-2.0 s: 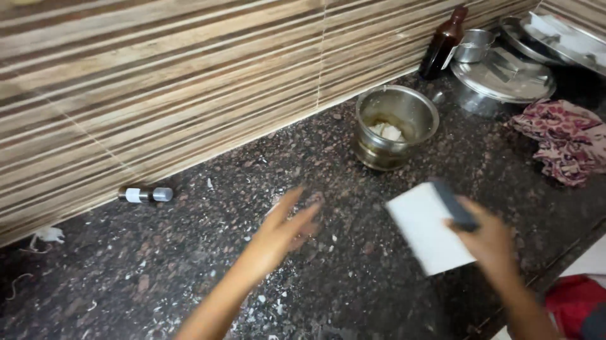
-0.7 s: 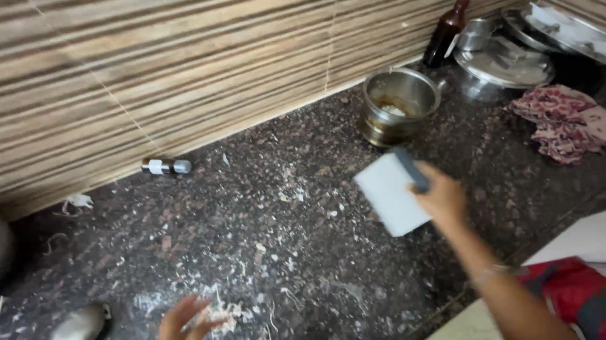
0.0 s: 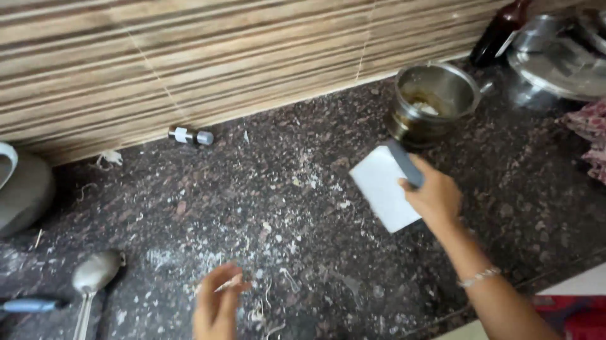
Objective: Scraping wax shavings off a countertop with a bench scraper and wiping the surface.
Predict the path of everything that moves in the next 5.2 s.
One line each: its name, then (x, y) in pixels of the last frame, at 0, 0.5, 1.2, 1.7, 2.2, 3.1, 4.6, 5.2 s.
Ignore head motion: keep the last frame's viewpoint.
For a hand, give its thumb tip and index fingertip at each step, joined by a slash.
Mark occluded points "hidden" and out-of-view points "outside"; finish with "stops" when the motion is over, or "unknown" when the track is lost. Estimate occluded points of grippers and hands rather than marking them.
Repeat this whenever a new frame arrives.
bench scraper with gray handle: (387, 186) (354, 213) (535, 214) (450, 213) (428, 191) (417, 199) (412, 257) (405, 257)
left hand: (229, 283)/(224, 272) (254, 279)/(242, 261) (289, 289)/(263, 260) (274, 295)/(245, 271) (266, 295)/(235, 276) (265, 301)/(233, 283) unknown
right hand: (402, 182)/(415, 156) (379, 203)/(388, 177) (547, 218)/(558, 201) (472, 208)/(483, 181) (450, 187)/(458, 164) (441, 195)/(443, 173) (426, 252)/(440, 244) (423, 257)/(439, 248)

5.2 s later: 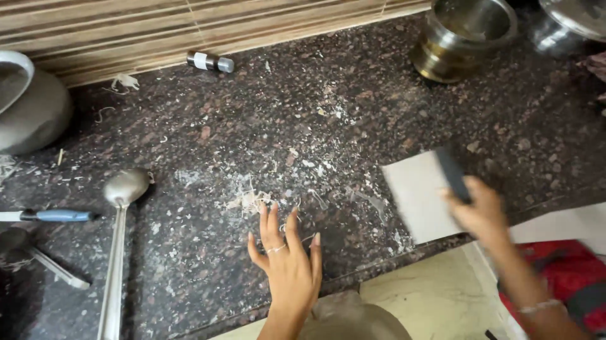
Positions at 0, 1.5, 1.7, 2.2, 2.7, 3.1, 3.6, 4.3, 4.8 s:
bench scraper with gray handle: (426, 195) (436, 178) (416, 177) (427, 167) (390, 181) (371, 192) (406, 173) (406, 171) (366, 178)
left hand: (313, 237)/(291, 211) (316, 230)/(283, 200) (315, 229)/(284, 199) (319, 226)/(286, 197) (321, 225)/(288, 196) (323, 225)/(291, 197) (322, 227)/(290, 197) (324, 226)/(290, 197) (326, 222)/(291, 193)
right hand: (446, 193)/(460, 187) (438, 177)/(460, 170) (432, 176)/(453, 169) (435, 164)/(455, 163) (408, 176)/(423, 175) (399, 182)/(414, 174) (410, 170)/(426, 167) (408, 168)/(426, 161) (384, 171)/(402, 164)

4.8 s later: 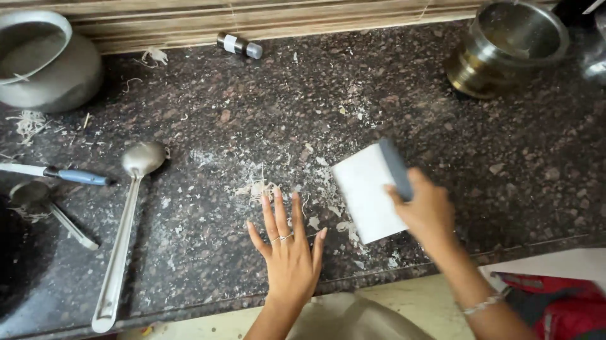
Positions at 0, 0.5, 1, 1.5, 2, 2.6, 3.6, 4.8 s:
bench scraper with gray handle: (372, 191) (395, 195) (443, 209) (406, 212) (402, 209) (449, 189) (425, 196) (390, 209)
left hand: (322, 231)/(291, 197) (323, 235)/(294, 201) (320, 231)/(290, 198) (312, 234)/(283, 202) (300, 227)/(267, 200) (311, 218)/(275, 191) (283, 234)/(250, 212) (278, 247)/(277, 241)
right hand: (392, 186)/(412, 182) (410, 193)/(424, 183) (461, 207)/(470, 200) (419, 211)/(430, 202) (413, 210)/(418, 206) (452, 194)/(467, 190) (426, 198)/(444, 189) (361, 210)/(365, 201)

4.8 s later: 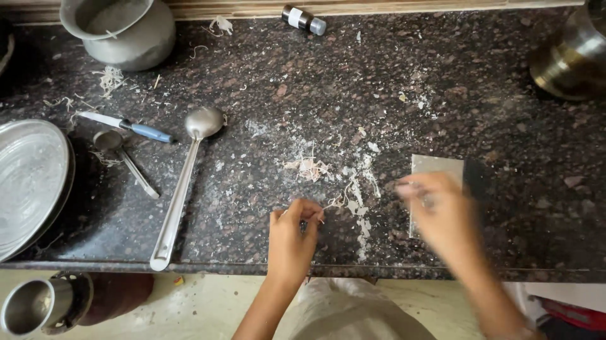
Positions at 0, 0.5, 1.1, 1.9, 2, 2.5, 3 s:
clump of pale wax shavings: (307, 167) (307, 167) (299, 172) (277, 201) (256, 188) (94, 62) outside
left hand: (316, 219)/(316, 214) (317, 209)/(320, 205) (292, 204)/(307, 209) (250, 171)/(287, 173) (243, 162)/(274, 169) (72, 43)/(109, 63) (71, 170)/(74, 146)
right hand: (406, 196)/(412, 188) (357, 192)/(359, 189) (314, 184)/(305, 169) (266, 208)/(254, 188) (256, 198)/(243, 174) (287, 140)/(283, 144) (285, 171)/(295, 168)

